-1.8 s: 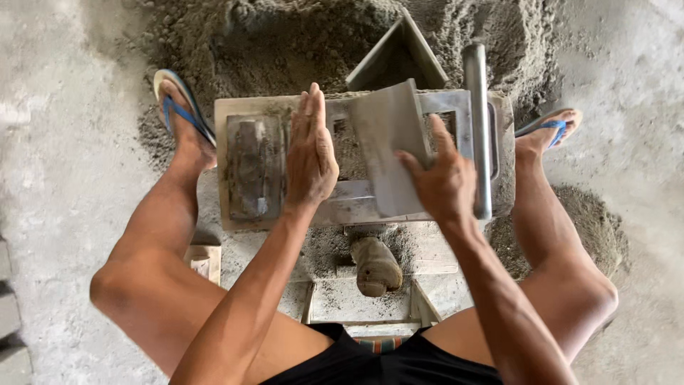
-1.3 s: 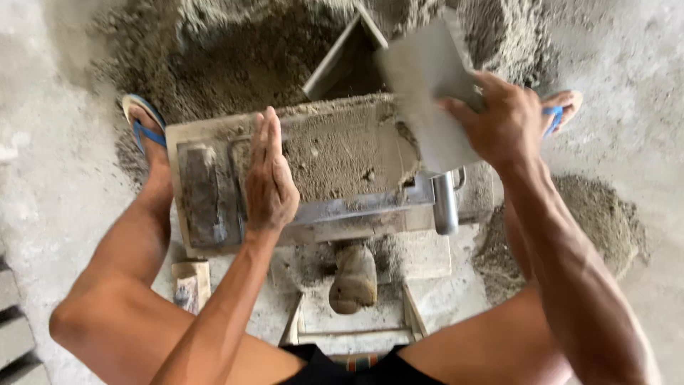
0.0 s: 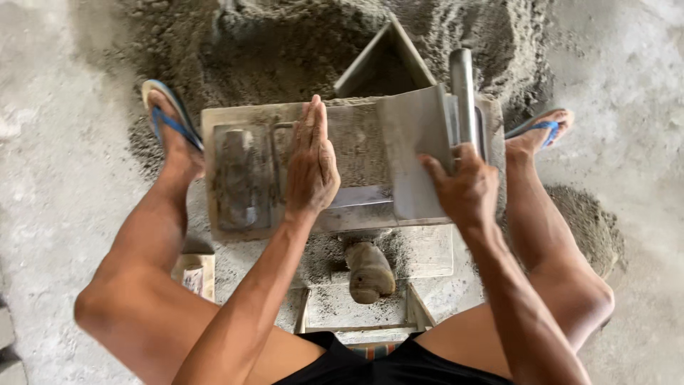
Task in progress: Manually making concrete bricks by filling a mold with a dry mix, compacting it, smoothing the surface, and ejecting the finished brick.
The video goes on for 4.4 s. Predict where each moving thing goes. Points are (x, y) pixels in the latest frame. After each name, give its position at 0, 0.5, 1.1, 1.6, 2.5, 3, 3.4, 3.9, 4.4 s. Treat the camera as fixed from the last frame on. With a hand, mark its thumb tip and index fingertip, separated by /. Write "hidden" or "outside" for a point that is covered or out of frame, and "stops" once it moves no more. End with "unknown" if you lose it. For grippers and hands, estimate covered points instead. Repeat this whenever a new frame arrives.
flat metal scraper: (417, 150) (471, 121) (462, 133) outside (607, 292) stops
steel pipe: (464, 107) (464, 107) (464, 107) (464, 107) (464, 107) (464, 107) (462, 141) (459, 143) (500, 176)
press lid with handle: (242, 178) (242, 178) (242, 178) (242, 178) (242, 178) (236, 167) (403, 153) (403, 154) (398, 151)
left hand: (325, 146)/(324, 109) (330, 151)/(331, 114) (336, 155)/(338, 117) (661, 259)/(673, 252) (258, 164)/(224, 161) (248, 159)/(213, 161) (418, 183)/(402, 144) (416, 179)/(402, 144) (429, 176)/(411, 132)
right hand: (419, 166)/(447, 165) (477, 135)/(502, 125) (483, 140)/(503, 148) outside (401, 183)/(400, 162) (529, 179)/(520, 159) (492, 170)/(480, 172) (492, 169)/(482, 167) (518, 156)/(512, 153)

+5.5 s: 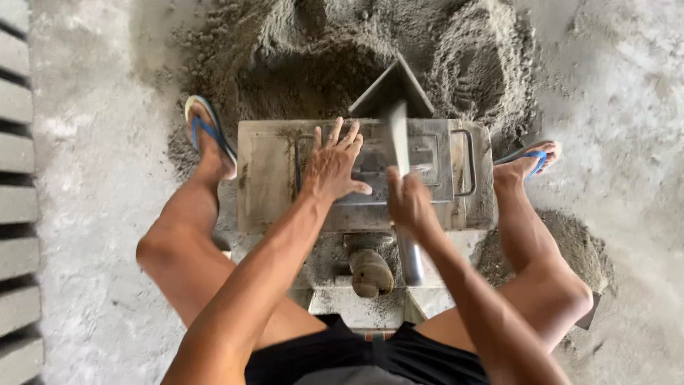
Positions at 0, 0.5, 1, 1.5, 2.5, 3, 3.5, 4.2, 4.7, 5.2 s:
steel pipe: (404, 192) (407, 188) (408, 187) (407, 183) (474, 167) stops
press lid with handle: (379, 160) (373, 161) (372, 168) (375, 161) (381, 166) (382, 191) (380, 129) (384, 304) (377, 321) (404, 293)
metal brick mold with handles: (383, 166) (383, 166) (383, 166) (383, 166) (380, 171) (380, 194) (378, 137) (384, 271) (373, 261) (373, 249)
fresh concrete brick: hidden hidden hidden hidden hidden hidden hidden (389, 261) (393, 277) (393, 277)
left hand: (370, 198)/(360, 143) (365, 198)/(358, 144) (362, 195)/(355, 145) (371, 195)/(356, 144) (309, 131)/(305, 141) (302, 161)/(301, 170) (322, 79)/(307, 96) (319, 249)/(317, 263) (313, 259)/(311, 265) (414, 323)/(403, 282)
right hand: (386, 178)/(390, 196) (394, 156)/(392, 187) (394, 159)/(391, 185) (401, 176)/(394, 193) (468, 172)/(481, 170) (458, 150)/(450, 152) (464, 116)/(453, 127) (467, 256)/(456, 269) (452, 250)/(451, 249) (452, 325)/(443, 296)

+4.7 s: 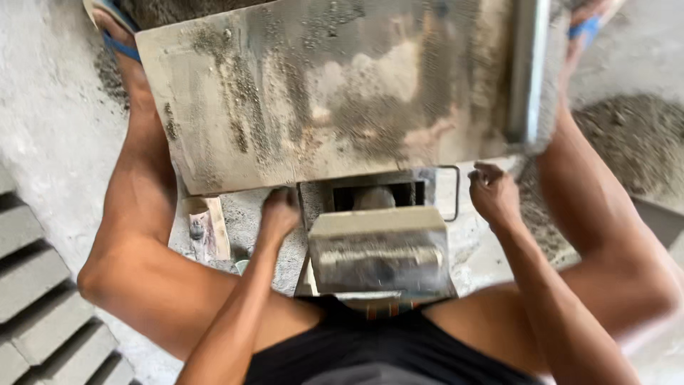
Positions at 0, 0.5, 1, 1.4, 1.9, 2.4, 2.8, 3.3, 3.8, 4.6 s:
press lid with handle: (379, 263) (396, 262) (330, 188) (182, 104) stops
left hand: (298, 200)/(298, 207) (407, 301)/(393, 251) (330, 213)/(296, 180) (199, 90)/(160, 98) (224, 111)/(221, 125) (285, 187)/(310, 191) (288, 200)/(313, 200) unknown
right hand: (476, 176)/(475, 171) (457, 310)/(447, 276) (404, 218)/(371, 171) (271, 185)/(244, 177) (268, 76)/(252, 56) (444, 191)/(430, 195) (449, 207)/(429, 208) unknown

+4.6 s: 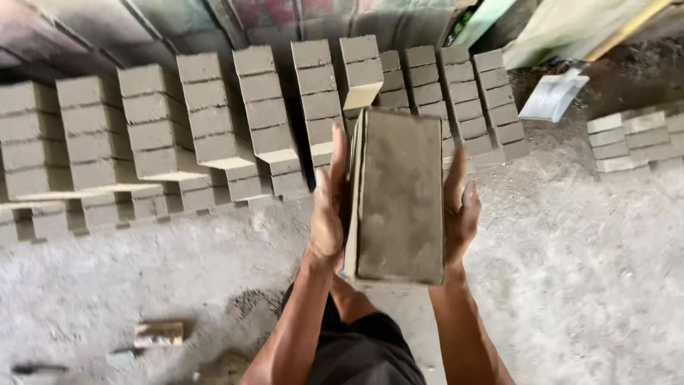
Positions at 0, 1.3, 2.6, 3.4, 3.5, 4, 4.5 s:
fresh concrete brick: (398, 196) (373, 104) (351, 110) hidden hidden hidden hidden
black rectangular base plate: hidden (377, 132) (351, 231) (268, 260) (280, 293) outside outside
left hand: (322, 176)/(341, 133) (349, 107)/(348, 122) (312, 238)/(320, 229) (236, 284)/(237, 277) (229, 313)/(230, 304) outside outside
right hand: (459, 176)/(456, 148) (382, 87)/(378, 92) (338, 207)/(350, 202) (295, 250)/(292, 237) (313, 293)/(314, 277) outside outside

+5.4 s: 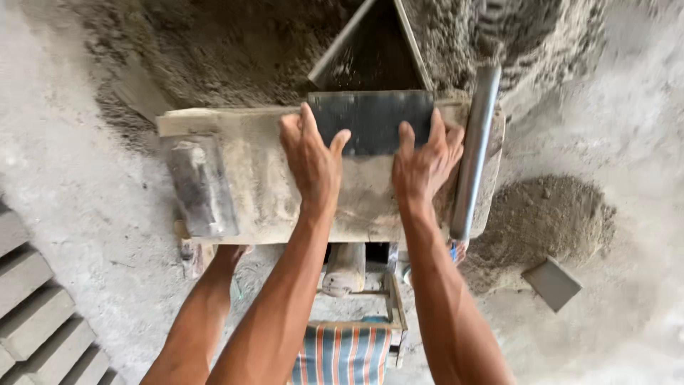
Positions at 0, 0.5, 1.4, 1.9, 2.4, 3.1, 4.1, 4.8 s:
metal brick mold with handles: (358, 257) (358, 257) (358, 257) (347, 261) (340, 192) (346, 169) stops
black rectangular base plate: (371, 122) (341, 184) stops
flat scooping board: (340, 45) (340, 45) (340, 45) (340, 45) (340, 45) outside (292, 8) outside
flat scooping board: (414, 45) (414, 45) (414, 45) (414, 45) (414, 45) outside (388, 21) outside
left hand: (349, 137)/(305, 111) (322, 194)/(283, 170) (284, 229)/(280, 226) (276, 259)/(280, 262) (220, 173)/(240, 183) (347, 39)/(342, 33) (288, 53)/(289, 56) (275, 67)/(258, 12)
right hand: (408, 127)/(440, 115) (377, 195)/(402, 175) (413, 241)/(419, 231) (419, 258)/(414, 256) (460, 171)/(449, 161) (403, 26)/(407, 28) (382, 41)/(385, 31) (448, 34)/(463, 22)

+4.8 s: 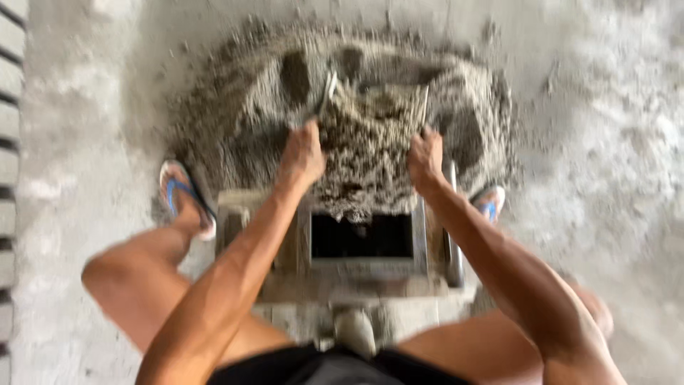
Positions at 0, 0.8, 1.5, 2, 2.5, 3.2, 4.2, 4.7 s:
flat scooping board: (324, 107) (360, 177) (319, 197) (322, 208) (368, 206) (330, 120) (321, 151) (321, 151)
flat scooping board: (424, 115) (380, 204) (366, 214) (419, 213) (382, 241) (412, 125) (398, 142) (398, 142)
left hand: (322, 158)/(316, 131) (341, 202)/(337, 197) (319, 232)/(308, 210) (328, 257)/(315, 242) (339, 228)/(368, 214) (324, 134)/(324, 125) (181, 210)/(181, 189) (224, 328)/(194, 323)
right hand: (423, 150)/(430, 146) (418, 222)/(398, 222) (402, 223)/(378, 217) (400, 274)/(384, 245) (426, 254)/(409, 242) (416, 137)/(421, 130) (408, 191)/(402, 190) (136, 304)/(149, 300)

